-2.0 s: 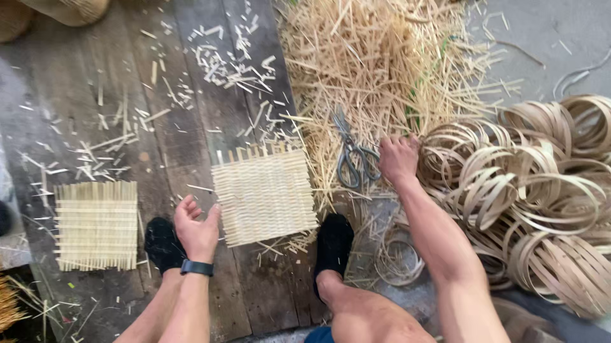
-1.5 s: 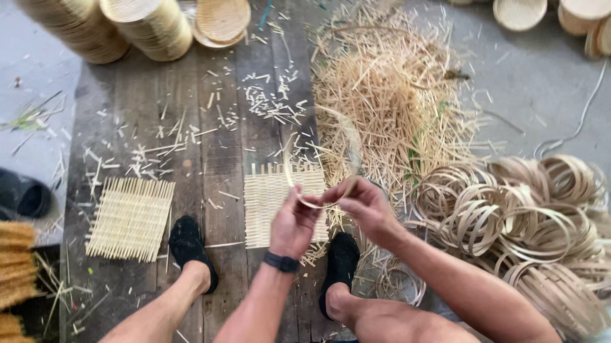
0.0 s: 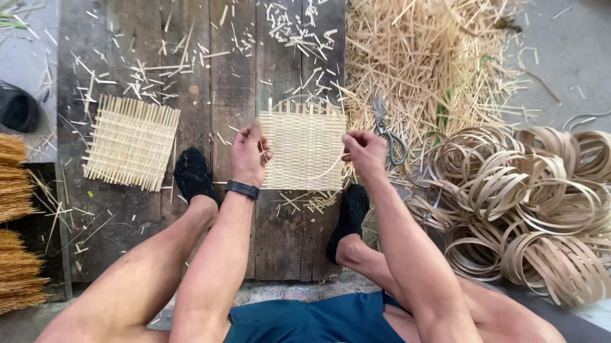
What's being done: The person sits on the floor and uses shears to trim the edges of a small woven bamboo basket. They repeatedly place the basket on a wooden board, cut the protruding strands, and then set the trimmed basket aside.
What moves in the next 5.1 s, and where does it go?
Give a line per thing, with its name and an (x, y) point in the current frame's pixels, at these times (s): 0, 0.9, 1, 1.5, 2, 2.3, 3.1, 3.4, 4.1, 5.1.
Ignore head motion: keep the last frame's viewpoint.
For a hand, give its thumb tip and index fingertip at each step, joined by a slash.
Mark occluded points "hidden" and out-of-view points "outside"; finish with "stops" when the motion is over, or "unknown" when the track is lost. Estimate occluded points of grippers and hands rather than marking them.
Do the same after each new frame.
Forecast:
woven bamboo mat (basket body): (302, 150) (302, 150) (302, 150) (302, 150) (309, 143) (308, 144) (302, 161) (302, 156) (305, 153) (313, 161)
thin bamboo rim hoop: (304, 139) (304, 152) (303, 152) (304, 155) (309, 152) (306, 151) (302, 160) (302, 155) hidden hidden
metal shears: (384, 131) (384, 131) (384, 131) (384, 131) (384, 131) (384, 131) (384, 131) (384, 131) (378, 132) (360, 156)
left hand: (255, 124)/(258, 130) (272, 156)/(267, 152) (273, 155)/(268, 148) (272, 160)/(267, 156) (297, 125)/(297, 120) (297, 123)/(296, 120) (296, 124)/(294, 130) (308, 138)/(301, 129) (308, 173)/(296, 149) (322, 173)/(308, 136)
right hand: (345, 137)/(346, 135) (336, 147)/(341, 144) (335, 148)/(339, 144) (335, 152)/(339, 148) (289, 186)/(291, 150) (284, 183)/(282, 157) (311, 124)/(314, 129) (348, 112)/(343, 114) (374, 160)/(389, 146) (365, 163)/(378, 162)

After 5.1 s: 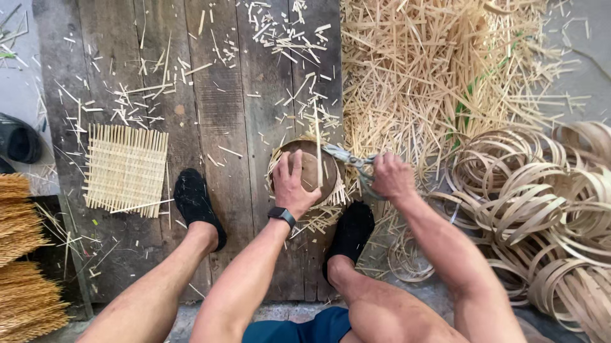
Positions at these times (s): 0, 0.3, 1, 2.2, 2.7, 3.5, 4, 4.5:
metal shears: (361, 164) (352, 160) (354, 161) (355, 160) (352, 158) (353, 160) (384, 136) (385, 134)
left hand: (317, 187)/(297, 149) (313, 191)/(306, 150) (325, 186)/(288, 153) (325, 192)/(300, 153) (313, 204)/(319, 162) (313, 202)/(319, 164) (317, 202)/(317, 159) (306, 145)/(302, 146)
right hand: (368, 169)/(383, 166) (363, 165)/(376, 160) (369, 167)/(380, 159) (367, 166)/(381, 157) (368, 166)/(379, 155) (370, 163)/(381, 158) (383, 158)/(397, 154) (342, 166)/(343, 164)

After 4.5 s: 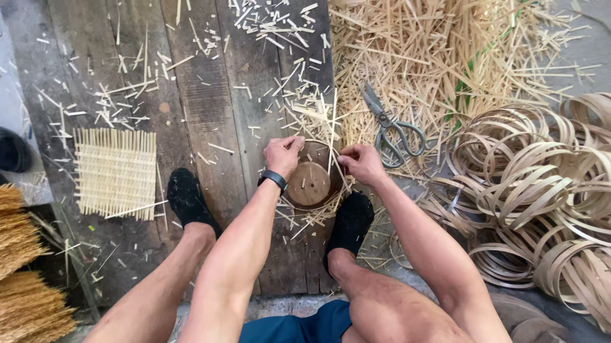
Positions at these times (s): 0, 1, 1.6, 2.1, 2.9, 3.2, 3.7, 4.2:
woven bamboo mat (basket body): (310, 174) (309, 178) (301, 164) (307, 172) (250, 57) outside hidden hidden
woven bamboo mat (basket body): (116, 173) (116, 173) (116, 173) (116, 173) (116, 173) (116, 173) (116, 173) (108, 159)
thin bamboo rim hoop: (310, 174) (309, 178) (301, 164) (307, 172) (250, 57) outside hidden hidden
round wooden mold: (309, 179) (309, 179) (309, 179) (316, 191) (356, 162) (349, 165) (281, 158) (279, 158)
left hand: (301, 138)/(297, 139) (276, 171)/(273, 171) (295, 192)/(297, 190) (306, 188)/(296, 163) (211, 59)/(214, 57) (260, 64)/(263, 59) (258, 153)/(255, 142) (153, 173)/(135, 168)
right hand: (339, 158)/(341, 156) (341, 175)/(343, 176) (327, 184)/(330, 185) (312, 185)/(332, 167) (375, 169)/(370, 149) (368, 172)/(363, 151) (319, 157)/(313, 159) (326, 178)/(321, 183)

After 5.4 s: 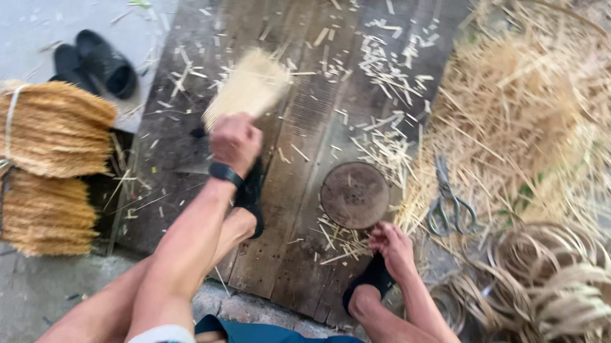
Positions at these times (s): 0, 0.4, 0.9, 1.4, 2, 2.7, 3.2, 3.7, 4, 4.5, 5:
woven bamboo mat (basket body): (248, 93) (366, 204) (364, 206) (362, 204) (363, 205) (363, 206) (364, 198) stops
thin bamboo rim hoop: hidden hidden hidden hidden hidden hidden (524, 239) (555, 268) (539, 284) (433, 275) (417, 258)
small tangle of bamboo hoops: hidden hidden hidden hidden hidden hidden hidden (505, 242) (504, 250) (478, 245) (478, 245)
left hand: (250, 128)/(250, 125) (335, 246)/(345, 232) (337, 195)/(323, 174) (325, 198)/(319, 189) (323, 198)/(321, 191) (324, 198)/(317, 184) (304, 187)/(298, 178) (403, 218)/(402, 207) (461, 244)/(476, 240) (408, 210)/(391, 227) (384, 195)/(376, 212)
right hand: (388, 226)/(379, 223) (391, 219)/(394, 210) (385, 221)/(390, 212) (388, 216)/(397, 208) (390, 215)/(400, 209) (446, 224)/(454, 224) (490, 252)/(487, 251) outside outside (511, 264)/(501, 293) (500, 255)/(490, 281)

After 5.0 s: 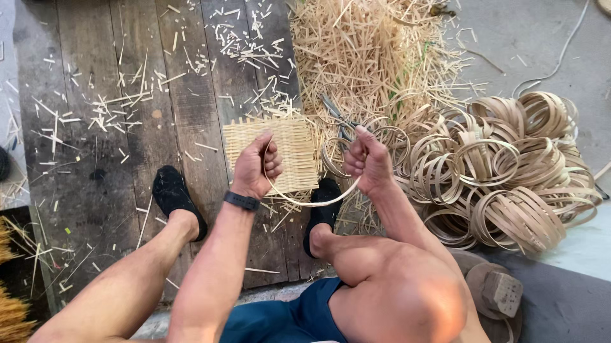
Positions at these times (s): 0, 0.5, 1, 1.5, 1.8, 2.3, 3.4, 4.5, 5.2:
thin bamboo rim hoop: (312, 164) (294, 155) (272, 161) (273, 160) (273, 159) (274, 160) (277, 158) (272, 155) hidden
small tangle of bamboo hoops: (368, 150) (368, 150) (368, 150) (368, 150) (368, 150) (368, 150) (368, 150) (368, 150) (399, 135)
left hand: (266, 130)/(266, 147) (246, 126)/(251, 131) (244, 165)/(241, 153) (242, 163)/(237, 158) (243, 164)/(237, 158) (244, 166)/(239, 161) (272, 130)/(274, 126) (279, 141)/(270, 127) (263, 187)/(255, 169)
right hand: (359, 128)/(364, 151) (339, 139)/(337, 136) (301, 154)/(305, 150) (302, 154)/(305, 150) (303, 153)/(305, 149) (303, 153)/(305, 150) (264, 187)/(258, 157) (326, 141)/(344, 132) (439, 136)/(441, 132)

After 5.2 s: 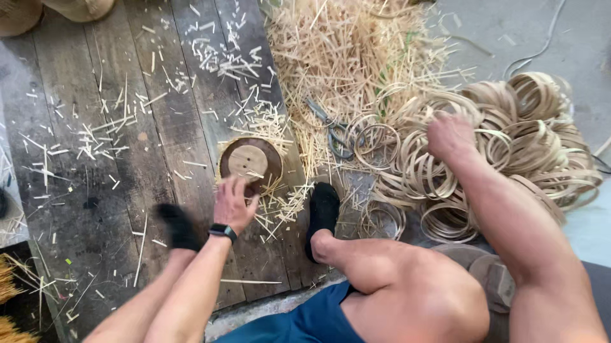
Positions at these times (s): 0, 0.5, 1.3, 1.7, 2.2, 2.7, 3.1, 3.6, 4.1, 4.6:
woven bamboo mat (basket body): (250, 167) (262, 170) (273, 176) (274, 176) (276, 177) (278, 174) (278, 174) (275, 176) (276, 172) (279, 173)
metal shears: (330, 125) (340, 132) (353, 171) (316, 167) (315, 160) stops
round wooden mold: (250, 164) (262, 169) (273, 174) (275, 174) stops
left hand: (255, 201)/(245, 184) (284, 180)/(253, 153) (291, 193)/(274, 154) (296, 188)/(269, 156) (291, 194)/(282, 155) (295, 191)/(280, 156) (293, 200)/(290, 160) (290, 198)/(284, 161) (295, 188)/(267, 155) (283, 205)/(287, 163)
right hand: (434, 132)/(436, 127) (347, 158)/(345, 154) (344, 186)/(351, 189) (324, 181)/(337, 162) (326, 168)/(336, 153) (328, 162)/(336, 155) (330, 161)/(335, 152) (329, 158)/(340, 149) (333, 153)/(342, 149) (332, 157)/(339, 146)

